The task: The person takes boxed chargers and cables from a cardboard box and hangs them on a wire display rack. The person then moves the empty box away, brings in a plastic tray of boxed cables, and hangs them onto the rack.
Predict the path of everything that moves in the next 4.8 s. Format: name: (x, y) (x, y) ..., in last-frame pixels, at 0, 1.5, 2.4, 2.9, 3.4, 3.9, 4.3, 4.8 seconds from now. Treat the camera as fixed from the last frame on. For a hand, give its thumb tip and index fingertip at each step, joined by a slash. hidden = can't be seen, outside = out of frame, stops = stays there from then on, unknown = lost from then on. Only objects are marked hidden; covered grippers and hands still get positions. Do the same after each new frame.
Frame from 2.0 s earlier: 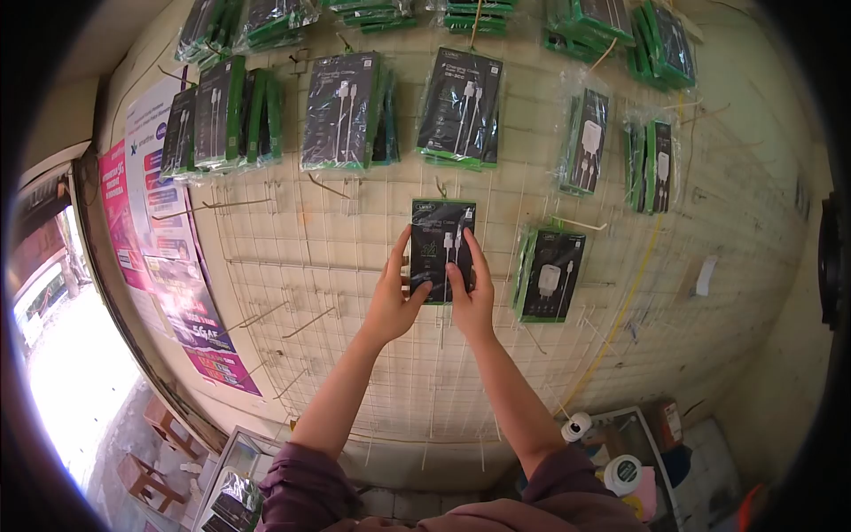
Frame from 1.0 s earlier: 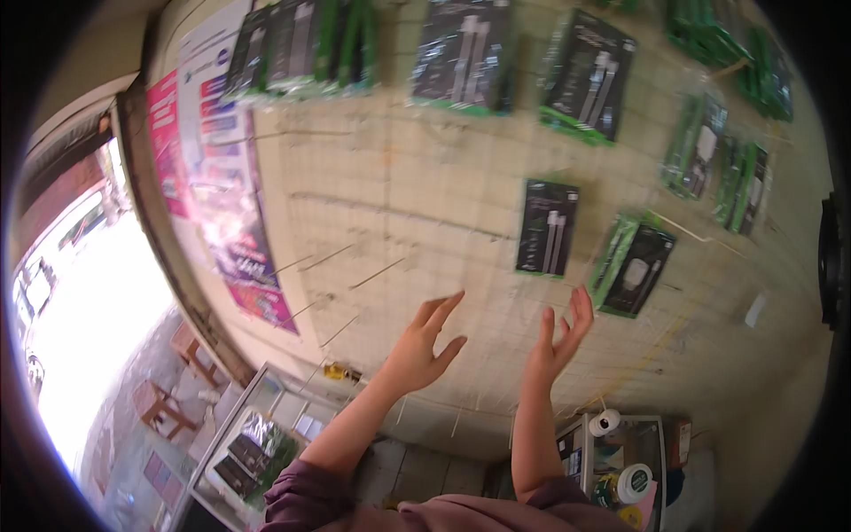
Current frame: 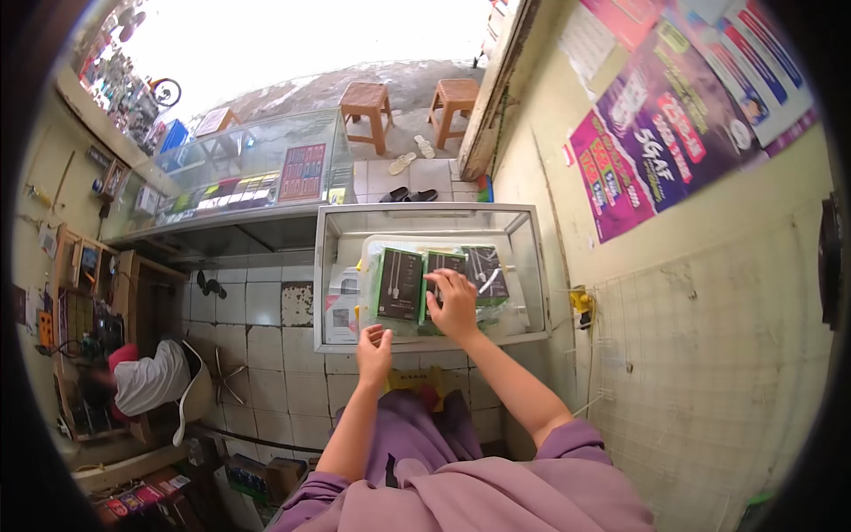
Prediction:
black and green cable box in loose plastic wrap: (400, 283) (648, 403) hidden hidden hidden hidden hidden hidden
left hand: (388, 332)/(380, 327) (632, 406)/(631, 386) unknown
right hand: (429, 296)/(429, 278) (652, 442)/(655, 416) unknown

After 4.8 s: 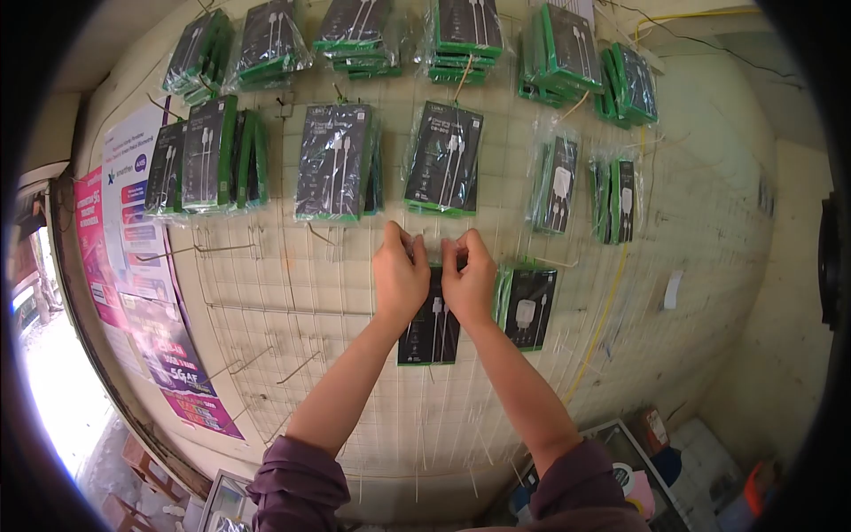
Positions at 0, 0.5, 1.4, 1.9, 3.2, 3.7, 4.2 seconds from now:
black and green cable box: outside outside outside outside (184, 529) (310, 445) (442, 332)
left hand: (419, 238)/(406, 245) (417, 244)/(406, 250) (295, 433)/(288, 424) outside outside (302, 459)/(278, 435) (437, 364)/(388, 314)
right hand: (445, 240)/(455, 253) (438, 245)/(449, 253) (369, 402)/(376, 390) outside (191, 514)/(186, 511) (340, 471)/(357, 429) (450, 359)/(454, 348)

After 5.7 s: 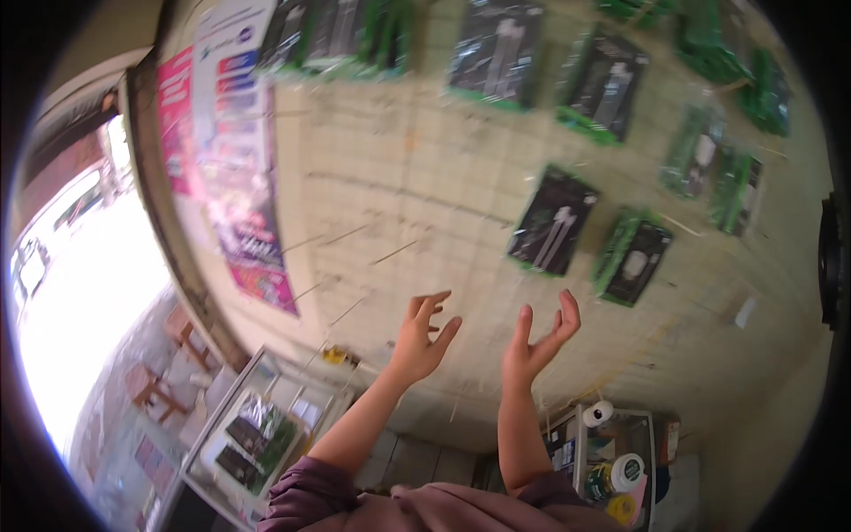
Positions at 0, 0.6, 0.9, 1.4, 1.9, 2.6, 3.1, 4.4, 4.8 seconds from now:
black and green cable box: (238, 467) (238, 467) (238, 467) (236, 466) (216, 427) (385, 346) (477, 349) (555, 221) (553, 222)
left hand: (456, 320)/(447, 292) (265, 475)/(263, 474) (255, 491)/(259, 493) (245, 484)/(250, 485) (203, 444)/(196, 450) (387, 374)/(367, 343) (459, 355)/(446, 322) (555, 241)/(551, 197) (546, 256)/(544, 215)
right hand: (525, 309)/(561, 296) (249, 435)/(243, 424) (223, 463)/(214, 456) (228, 469)/(214, 451) (218, 413)/(214, 400) (419, 359)/(394, 347) (480, 375)/(506, 341) (568, 239)/(595, 217) (558, 251)/(584, 231)

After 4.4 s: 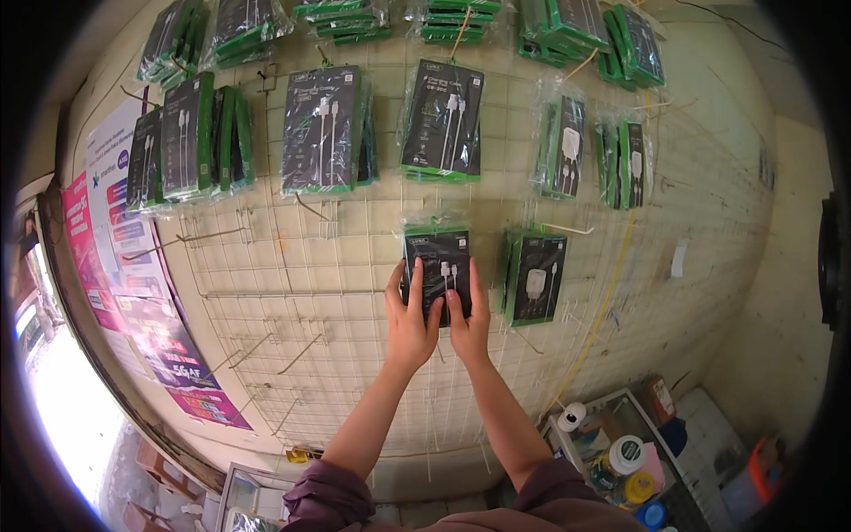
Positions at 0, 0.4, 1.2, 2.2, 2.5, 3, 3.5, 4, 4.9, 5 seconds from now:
black and green cable box: outside outside outside outside outside (225, 465) (305, 389) (324, 278) (347, 262) (347, 262)
left hand: (437, 300)/(416, 261) (434, 317)/(415, 280) outside outside outside (221, 481)/(207, 474) (271, 412)/(237, 379) (305, 318)/(261, 262) (238, 415)/(245, 403) (223, 448)/(227, 438)
right hand: (450, 292)/(471, 260) (445, 306)/(466, 277) (264, 529)/(255, 510) outside (201, 527)/(207, 527) (246, 466)/(244, 461) (304, 416)/(312, 385) (319, 306)/(328, 268) (260, 390)/(255, 356) (234, 430)/(222, 397)

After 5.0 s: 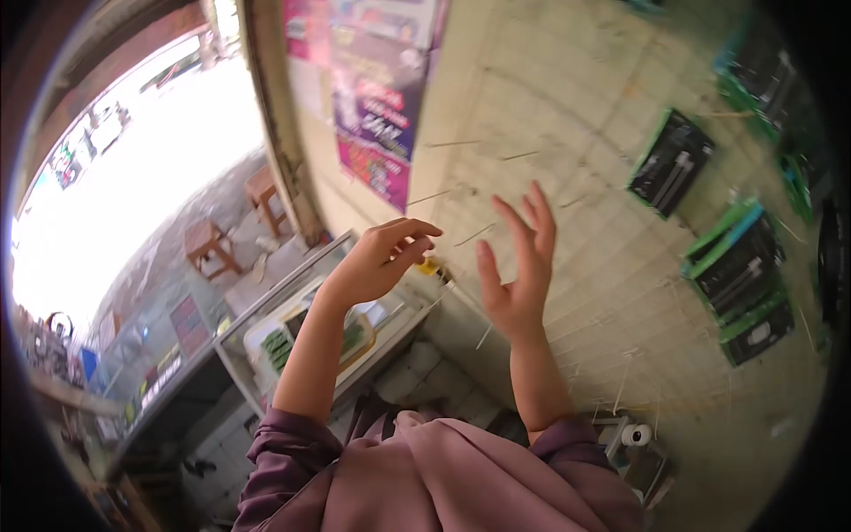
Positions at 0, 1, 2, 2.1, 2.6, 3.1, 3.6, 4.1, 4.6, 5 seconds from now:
black and green cable box: (298, 325) (304, 339) (429, 273) (470, 267) (669, 212) (695, 168) (665, 162) stops
left hand: (427, 245)/(438, 234) (310, 361)/(315, 365) (425, 302)/(404, 271) (460, 294)/(445, 258) (662, 225)/(667, 149) (701, 171)/(705, 105) (653, 164)/(654, 118) (452, 249)/(460, 236) (302, 368)/(303, 371) (306, 362)/(310, 367)
right hand: (485, 241)/(509, 195) (296, 345)/(292, 312) (459, 304)/(477, 286) (490, 307)/(515, 296) (661, 269)/(703, 251) (699, 223)/(727, 207) (673, 198)/(699, 191) (477, 276)/(510, 245) (308, 334)/(302, 317) (293, 340)/(285, 310)

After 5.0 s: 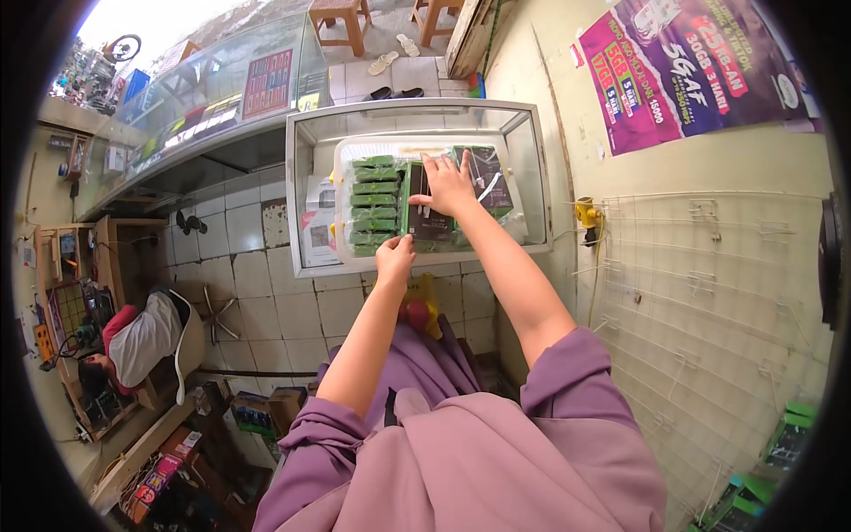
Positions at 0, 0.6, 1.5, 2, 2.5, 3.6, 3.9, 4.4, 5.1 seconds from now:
black and green cable box: (428, 201) (430, 198) (741, 406) hidden hidden hidden hidden hidden hidden
black and green cable box: hidden hidden (426, 211) (426, 211) (426, 211) (426, 211) (426, 211) (425, 204) (492, 172)
left hand: (407, 234)/(403, 237) (402, 219)/(392, 226) (725, 468)/(747, 437) unknown
right hand: (411, 196)/(427, 150) (431, 192)/(463, 161) (718, 464)/(731, 436) unknown

